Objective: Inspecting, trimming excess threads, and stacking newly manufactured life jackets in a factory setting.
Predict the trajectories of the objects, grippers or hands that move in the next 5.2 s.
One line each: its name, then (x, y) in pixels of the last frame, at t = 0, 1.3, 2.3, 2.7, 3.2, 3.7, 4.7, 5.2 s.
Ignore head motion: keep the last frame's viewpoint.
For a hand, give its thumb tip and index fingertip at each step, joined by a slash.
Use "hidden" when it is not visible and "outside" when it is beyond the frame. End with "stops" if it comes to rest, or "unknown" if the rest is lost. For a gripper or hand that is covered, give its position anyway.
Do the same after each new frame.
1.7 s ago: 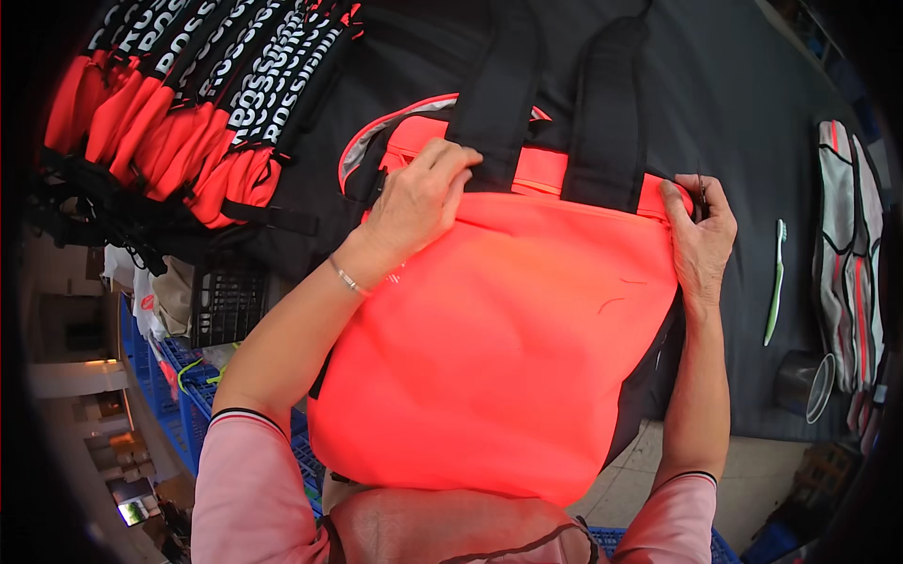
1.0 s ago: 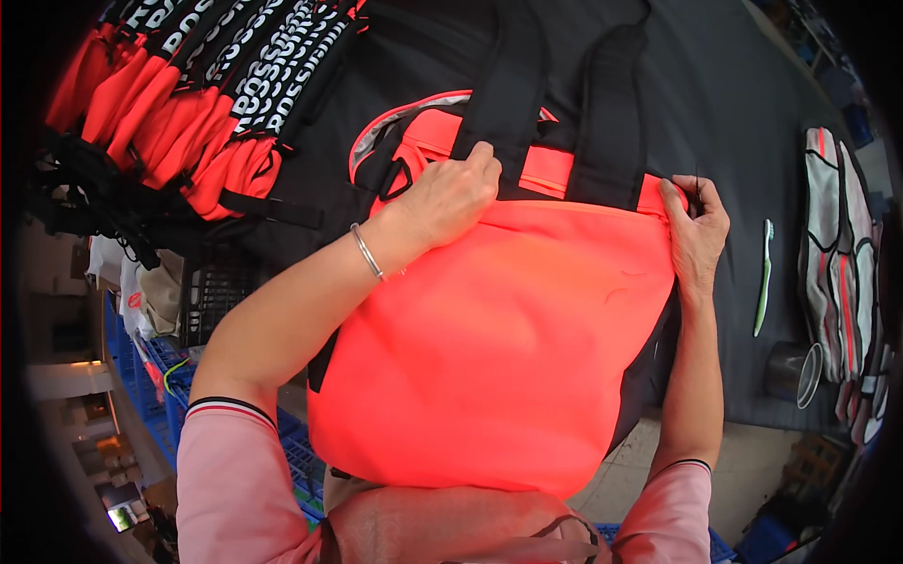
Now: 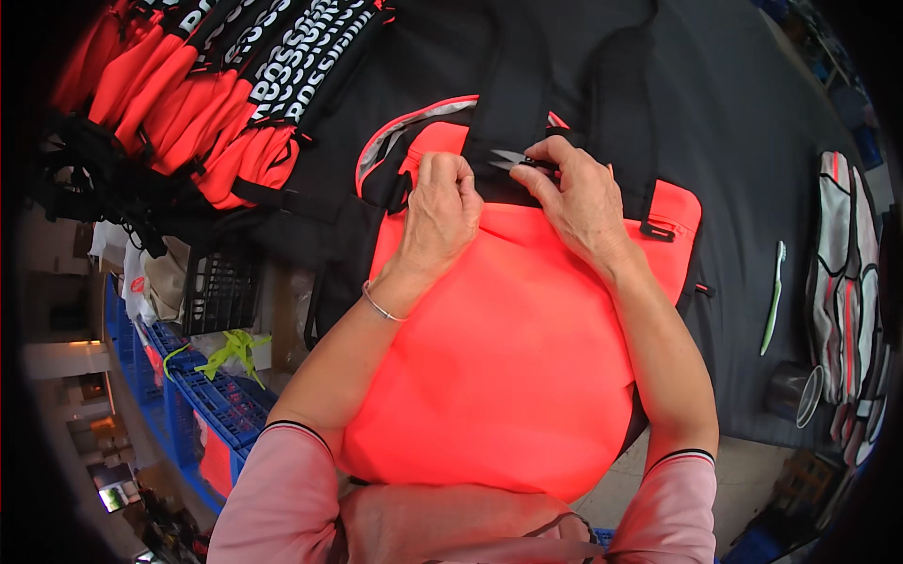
neon orange HERO backpack with black straps: (508, 310) (513, 309) (494, 309) (496, 313) (480, 311) (479, 325) (417, 358) (424, 347)
black thread snips: (525, 162) (591, 139) (493, 226) (498, 209) (620, 183) (626, 209) (421, 275) (427, 282)
left hand: (466, 184)/(459, 173) (517, 236)/(513, 220) (417, 179)/(385, 139) (412, 178)/(412, 145) (379, 155)/(370, 138) (372, 232)/(364, 233) (346, 364)/(307, 319) (350, 331)/(340, 332)
right hand: (519, 171)/(537, 159) (561, 122)/(563, 144) (478, 234)/(467, 219) (491, 215)/(492, 195) (609, 164)/(614, 161) (624, 197)/(621, 173) (385, 272)/(395, 272) (399, 278)/(404, 279)

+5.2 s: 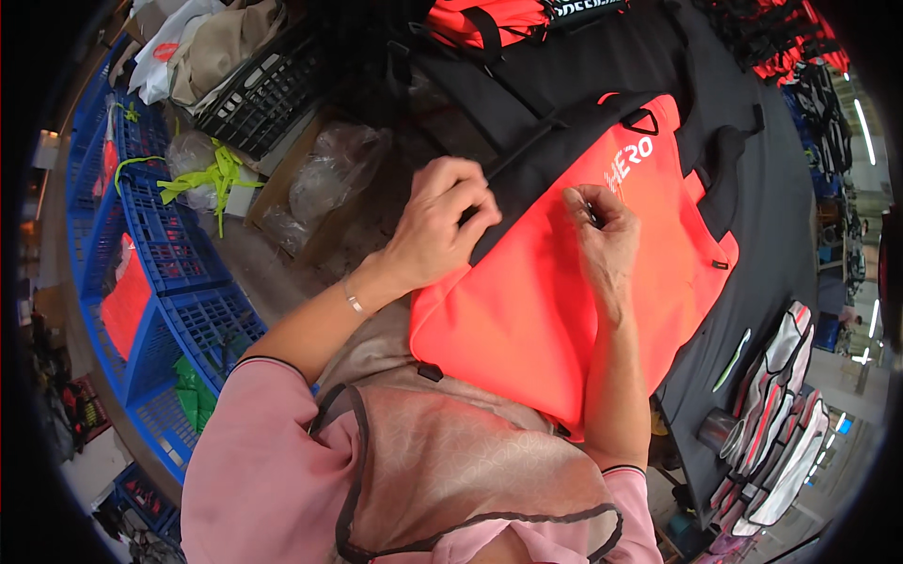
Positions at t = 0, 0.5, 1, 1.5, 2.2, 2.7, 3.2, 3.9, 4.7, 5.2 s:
neon orange HERO backpack with black straps: (564, 261) (567, 255) (571, 251) (579, 245) (571, 244) (568, 252) (574, 256) (560, 262) (586, 262) (581, 261)
black thread snips: (591, 213) (638, 217) (632, 233) (609, 222) (610, 223) (548, 160) (524, 159) (585, 195) (671, 222) (660, 221)
left hand: (490, 212)/(482, 207) (519, 212)/(511, 186) (512, 221)/(504, 170) (525, 135)/(528, 131) (512, 138)/(518, 139) (491, 199)/(473, 181) (488, 208)/(490, 199) (472, 283)/(467, 243) (574, 223)/(584, 157) (575, 198)/(576, 144)
right hand: (569, 195)/(566, 198) (618, 194)/(600, 201) (612, 200)/(596, 217) (588, 194)/(579, 209) (592, 193)/(582, 208) (539, 149)/(536, 128) (515, 173)/(523, 151) (578, 202)/(560, 169) (657, 197)/(648, 199) (647, 197)/(640, 202)

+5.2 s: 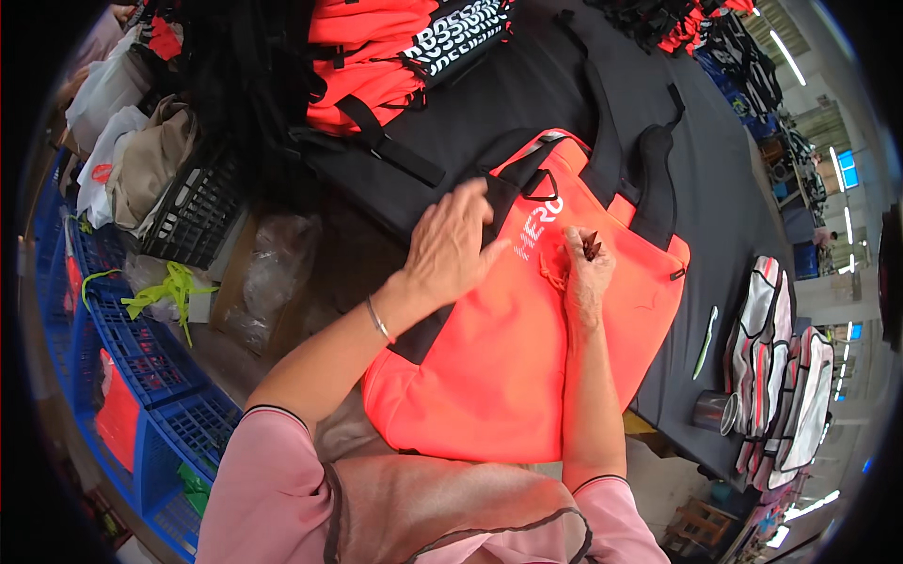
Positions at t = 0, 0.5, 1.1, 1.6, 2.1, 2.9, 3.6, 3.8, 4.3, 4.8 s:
neon orange HERO backpack with black straps: (519, 310) (538, 308) (531, 302) (546, 297) (549, 296) (549, 297) (552, 293) (549, 291) (546, 295) (595, 329)
black thread snips: (590, 247) (607, 239) (670, 171) (670, 230) (662, 234) (660, 235) (664, 234) (657, 233) (674, 165) (678, 234)
left hand: (497, 254)/(487, 200) (478, 218)/(480, 169) (610, 245)/(632, 217) (594, 251)/(632, 210) (592, 252)/(630, 211) (591, 252)/(629, 213) (593, 253)/(629, 214) (593, 250)/(627, 212) (599, 166)/(598, 149) (703, 255)/(705, 214)
right hand: (571, 228)/(566, 234) (583, 223)/(576, 232) (654, 173)/(651, 182) (667, 233)/(675, 226) (663, 237)/(666, 234) (661, 240)/(664, 232) (662, 239)/(665, 231) (658, 238)/(662, 230) (657, 161)/(654, 159) (725, 251)/(725, 243)

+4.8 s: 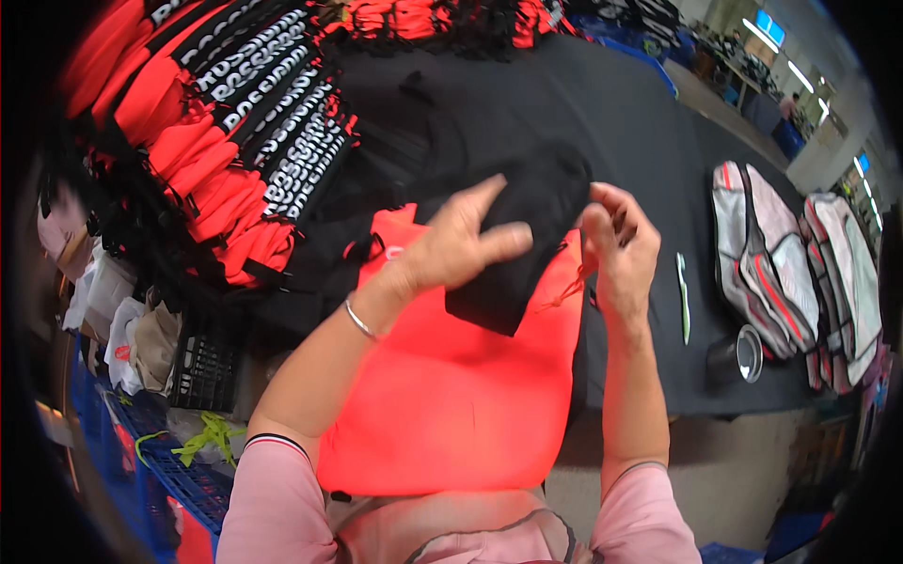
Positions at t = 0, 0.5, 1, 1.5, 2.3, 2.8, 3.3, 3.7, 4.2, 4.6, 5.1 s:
neon orange HERO backpack with black straps: (451, 360) (463, 360) (460, 371) (459, 370) (453, 371) (449, 381) (439, 386) (440, 380) (448, 372) stops
black thread snips: (552, 219) (575, 316) (570, 403) (558, 406) (570, 421) (524, 423) (516, 400) (507, 369) (539, 435) (513, 435) (503, 432)
left hand: (527, 233)/(529, 188) (528, 384)/(542, 355) (517, 398)/(524, 383) (514, 404)/(528, 389) (498, 424)/(512, 416) (461, 477)/(479, 461) (465, 489)/(454, 452) (444, 449)/(454, 440) (447, 448)/(453, 451) (466, 446)/(469, 428) (472, 447)/(470, 426)
right hand: (573, 208)/(577, 198) (541, 318)/(537, 326) (568, 406)/(571, 396) (556, 408)/(565, 404) (561, 415)/(564, 412) (510, 438)/(519, 432) (481, 413)/(495, 418) (480, 378)/(490, 387) (523, 442)/(541, 414) (506, 443)/(526, 430) (500, 438)/(517, 428)

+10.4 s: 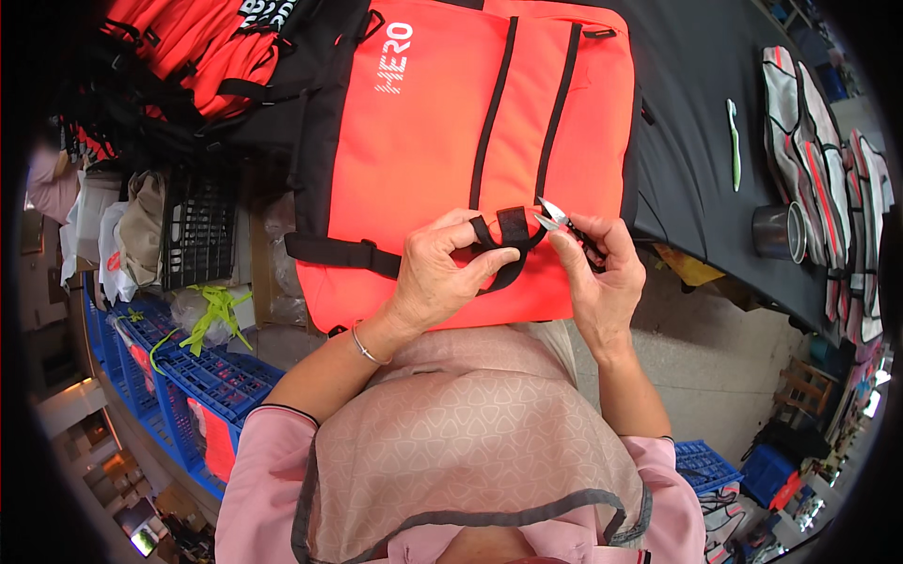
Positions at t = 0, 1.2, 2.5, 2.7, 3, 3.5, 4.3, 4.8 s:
black thread snips: (567, 227) (595, 216) (578, 224) (542, 233) (592, 257) (610, 294) (558, 289) (577, 280)
left hand: (511, 256)/(509, 228) (509, 257)/(510, 232) (506, 256)/(503, 235) (500, 260)/(503, 239) (508, 284)/(489, 264) (479, 296)/(497, 285) (483, 298)/(512, 283) (479, 296)/(504, 282)
right hand: (554, 234)/(571, 223) (595, 219)/(591, 210) (564, 228)/(574, 218) (510, 239)/(528, 206) (560, 264)/(560, 268) (586, 301)/(606, 277) (559, 297)/(577, 287) (557, 293)/(569, 281)

